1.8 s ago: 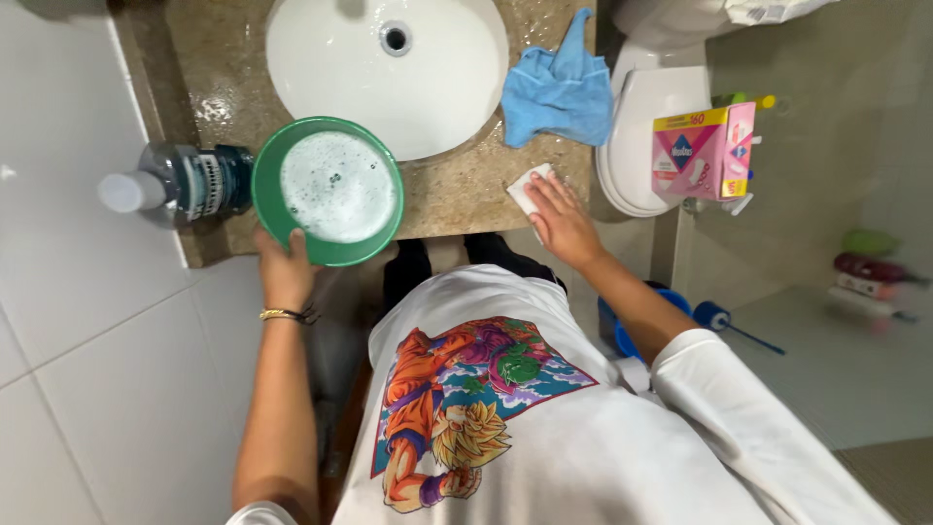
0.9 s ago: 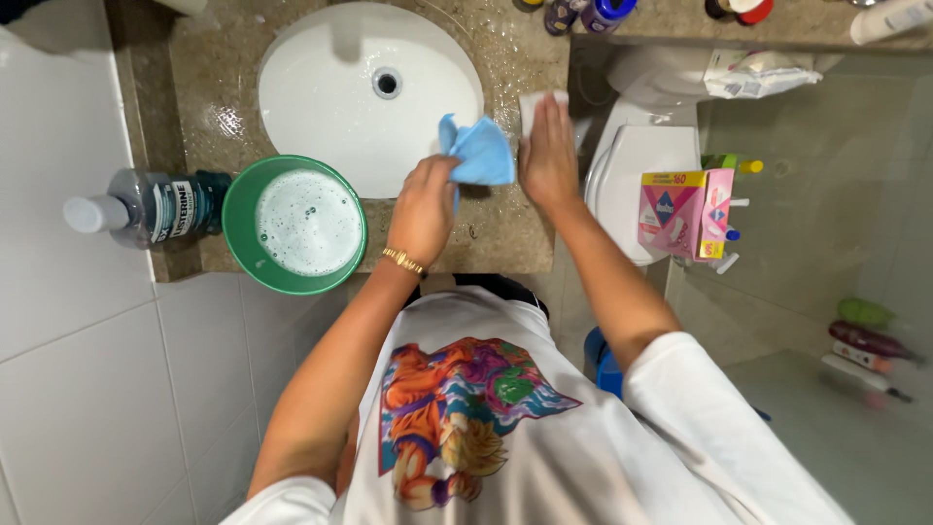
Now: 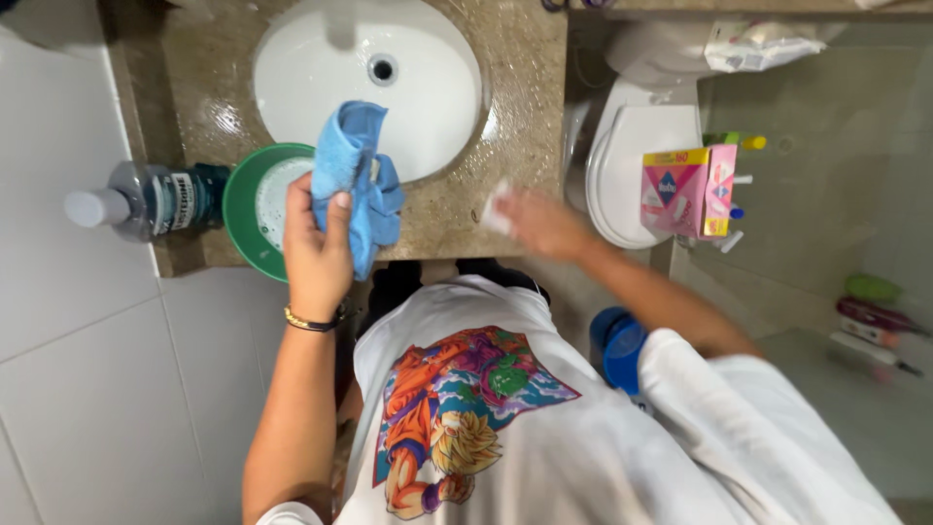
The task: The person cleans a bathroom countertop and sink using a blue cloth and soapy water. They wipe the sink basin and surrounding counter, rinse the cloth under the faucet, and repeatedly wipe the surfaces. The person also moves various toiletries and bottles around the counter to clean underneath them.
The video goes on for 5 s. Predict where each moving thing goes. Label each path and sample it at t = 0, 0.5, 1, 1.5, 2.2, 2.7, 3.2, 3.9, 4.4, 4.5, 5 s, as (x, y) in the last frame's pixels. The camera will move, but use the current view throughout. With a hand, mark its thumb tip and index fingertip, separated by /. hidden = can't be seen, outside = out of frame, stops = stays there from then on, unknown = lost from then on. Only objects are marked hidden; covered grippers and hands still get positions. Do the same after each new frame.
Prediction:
green plastic bowl: (262, 204) (262, 204) (262, 204) (280, 205) (397, 202) (625, 325) (612, 361) (597, 349) (661, 409) (661, 409) hidden
white sponge: (499, 209) (506, 174) (244, 212) (572, 351) (572, 351) (572, 351) (572, 351) (572, 351) (572, 351) (572, 351) hidden
blue cloth: (357, 182) (153, 267) (57, 341) (56, 364) (156, 361) (345, 368) (485, 324) (444, 349) (518, 357) (515, 360) (487, 333)
left hand: (343, 195)/(331, 175) (172, 288)/(149, 266) (121, 325)/(105, 299) (108, 337)/(92, 313) (159, 336)/(148, 308) (299, 344)/(287, 314) (439, 335)/(434, 301) (431, 344)/(420, 322) (465, 345)/(464, 334) (469, 330)/(470, 322) (476, 324)/(477, 262)
right hand: (511, 229)/(496, 199) (515, 192)/(507, 173) (274, 212)/(269, 177) (335, 211)/(340, 208) (455, 230)/(451, 235) (638, 371)/(626, 367) (598, 381)/(590, 379) (587, 360)/(581, 355) (590, 373)/(579, 369) (578, 389)/(563, 388) (524, 277)/(521, 261)

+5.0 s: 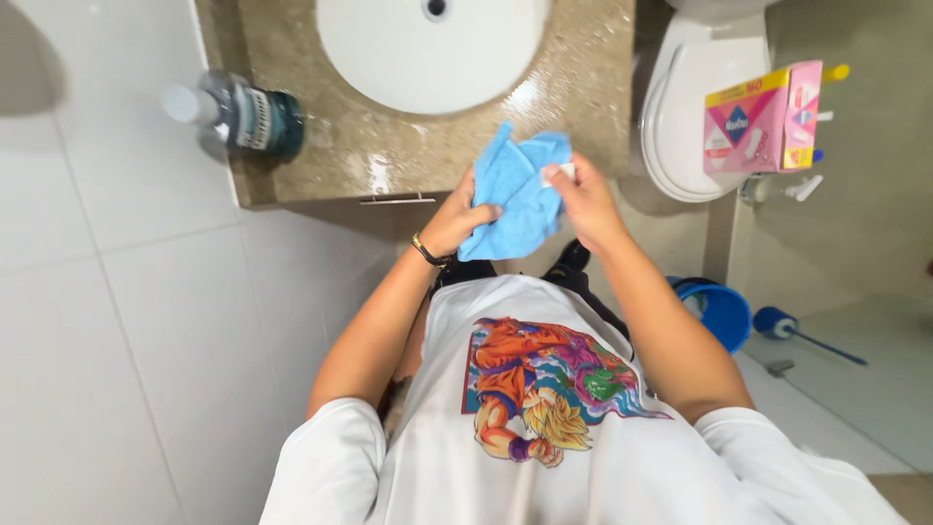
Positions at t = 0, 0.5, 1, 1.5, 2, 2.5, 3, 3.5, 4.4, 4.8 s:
blue cloth: (516, 193) (608, 46) outside outside (501, 79) (328, 80) (325, 15) (499, 86) outside outside
Listerine mouthwash bottle: (241, 118) (241, 118) (241, 118) (241, 118) (279, 68) (223, 73) (246, 58) (265, 92) (230, 44) (230, 44)
left hand: (503, 210)/(500, 154) (530, 55)/(533, 52) (537, 66)/(525, 59) (363, 50)/(299, 35) (292, 31)/(232, 9) (218, 19)/outside (246, 10)/outside (284, 64)/(229, 48) (349, 112)/(268, 95) (387, 36)/(337, 9)
right hand: (547, 169)/(542, 160) (666, 32)/(663, 28) (560, 26)/outside outside (475, 140)/(452, 109) (289, 106)/(280, 71) (288, 36)/outside (463, 113)/(458, 78) (567, 15)/outside outside

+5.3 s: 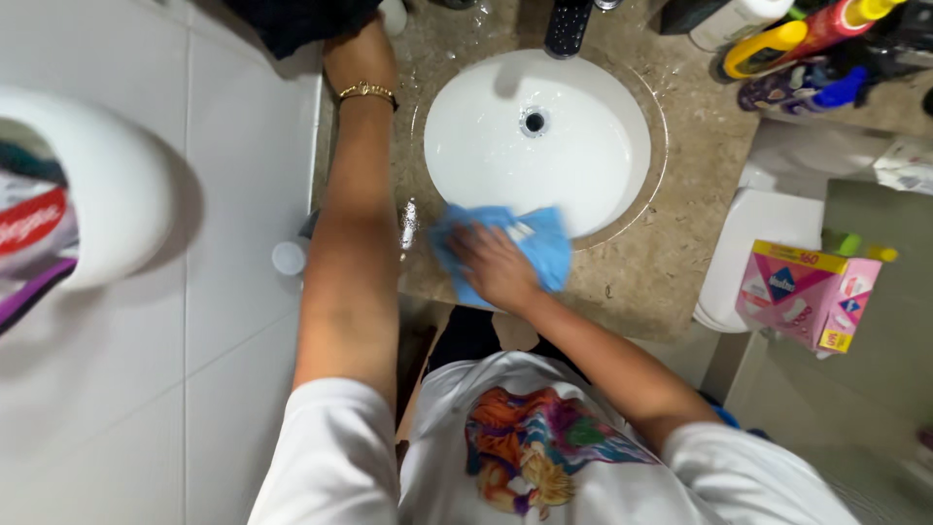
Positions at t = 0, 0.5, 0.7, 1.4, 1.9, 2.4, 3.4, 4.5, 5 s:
blue cloth: (503, 251) (462, 33) (454, 61) (647, 137) (655, 199) (538, 304) (644, 327) (447, 354) (645, 285)
Listerine mouthwash bottle: (296, 251) (296, 251) (296, 251) (296, 251) (296, 251) (296, 251) (296, 251) (263, 320) (287, 317)
pale green cup: (388, 16) (416, 28) (411, 33) (356, 38) (322, 122) stops
left hand: (374, 12)/(373, 17) (402, 44)/(395, 26) (409, 46)/(391, 23) (383, 61)/(378, 39) (426, 194)/(411, 166) (415, 317)/(409, 307) (302, 378)/(225, 394) (291, 334)/(233, 320) (316, 324)/(226, 320)
right hand: (466, 272)/(454, 237) (382, 32)/outside (385, 86)/(387, 57) (605, 162)/(613, 126) (613, 206)/(651, 167) (499, 339)/(497, 297) (608, 342)/(629, 306) (417, 382)/(410, 347) (619, 297)/(647, 266)

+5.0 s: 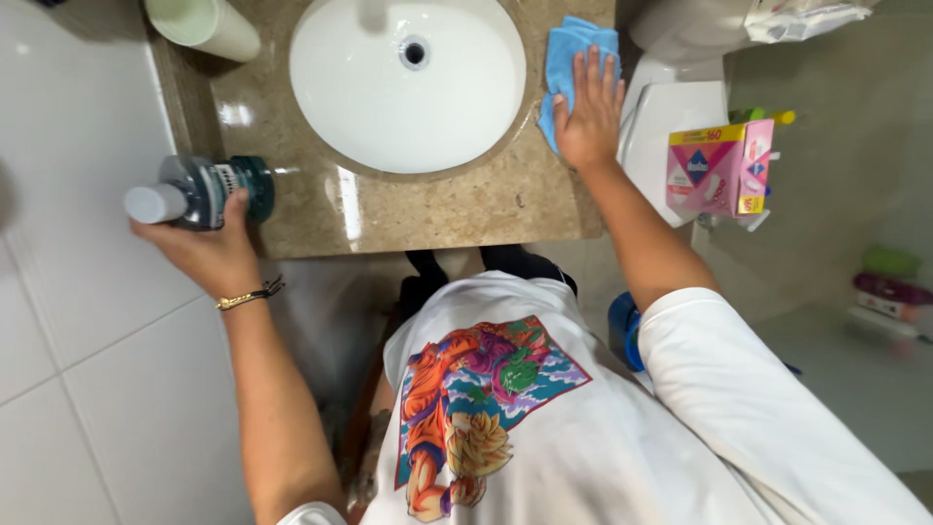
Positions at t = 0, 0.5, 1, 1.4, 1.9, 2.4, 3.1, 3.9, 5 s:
blue cloth: (580, 76) (462, 172) (399, 82) (371, 21) outside outside outside outside outside
Listerine mouthwash bottle: (207, 193) (243, 195) stops
left hand: (243, 197)/(134, 198) (362, 196)/(312, 177) (376, 84)/(336, 46) outside outside outside outside outside outside
right hand: (558, 99)/(578, 55) (436, 217)/(415, 180) (408, 48)/(395, 64) outside outside outside outside outside outside

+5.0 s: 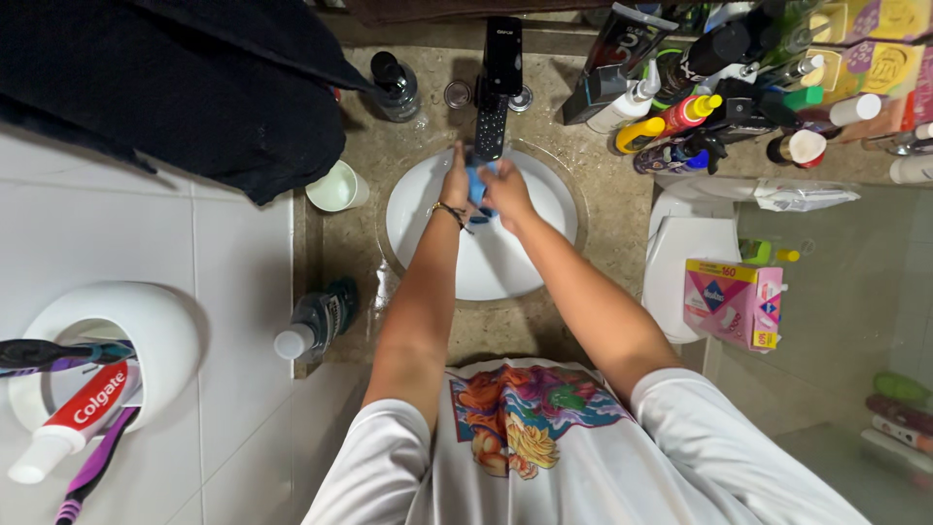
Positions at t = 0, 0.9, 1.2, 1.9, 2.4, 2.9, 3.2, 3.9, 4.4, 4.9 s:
blue cloth: (480, 188) (450, 215) (444, 243) (451, 251) (456, 252) (468, 212) (445, 216) (456, 193) (450, 239) (462, 213)
left hand: (461, 147)/(482, 165) (450, 261)/(443, 250) (429, 294)/(418, 286) (441, 239)/(462, 245) (472, 254)/(470, 257) (454, 217)/(459, 207) (453, 225)/(441, 221) (452, 171)/(465, 178) (453, 236)/(463, 243) (445, 208)/(445, 207)
right hand: (481, 169)/(483, 170) (442, 185)/(449, 190) (447, 178)/(453, 186) (455, 232)/(456, 216) (464, 266)/(466, 213) (469, 232)/(473, 220) (452, 174)/(451, 172) (486, 202)/(477, 204) (472, 251)/(454, 204) (467, 239)/(478, 234)

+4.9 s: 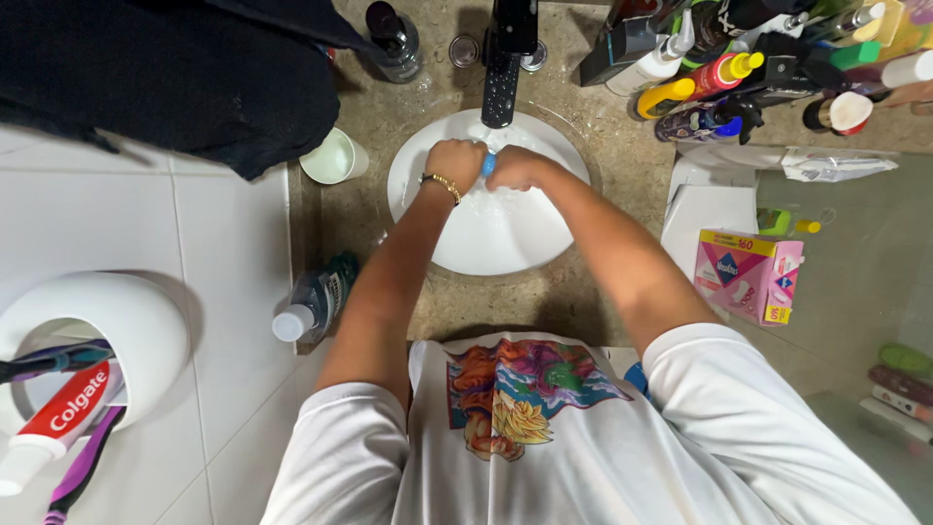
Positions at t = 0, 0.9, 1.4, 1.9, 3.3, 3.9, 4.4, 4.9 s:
blue cloth: (488, 163) (469, 153) (481, 149) (476, 165) (489, 243) (487, 169) (485, 201) (491, 195)
left hand: (471, 158)/(472, 157) (471, 138)/(483, 138) (478, 122)/(489, 130) (481, 155)/(489, 166) (499, 250)/(495, 254) (466, 173)/(464, 167) (474, 191)/(471, 189) (496, 224)/(472, 196)
right hand: (493, 191)/(504, 187) (481, 163)/(467, 156) (512, 155)/(508, 118) (507, 129)/(522, 58) (508, 256)/(490, 231) (496, 171)/(496, 167) (482, 221)/(493, 217) (506, 192)/(512, 181)

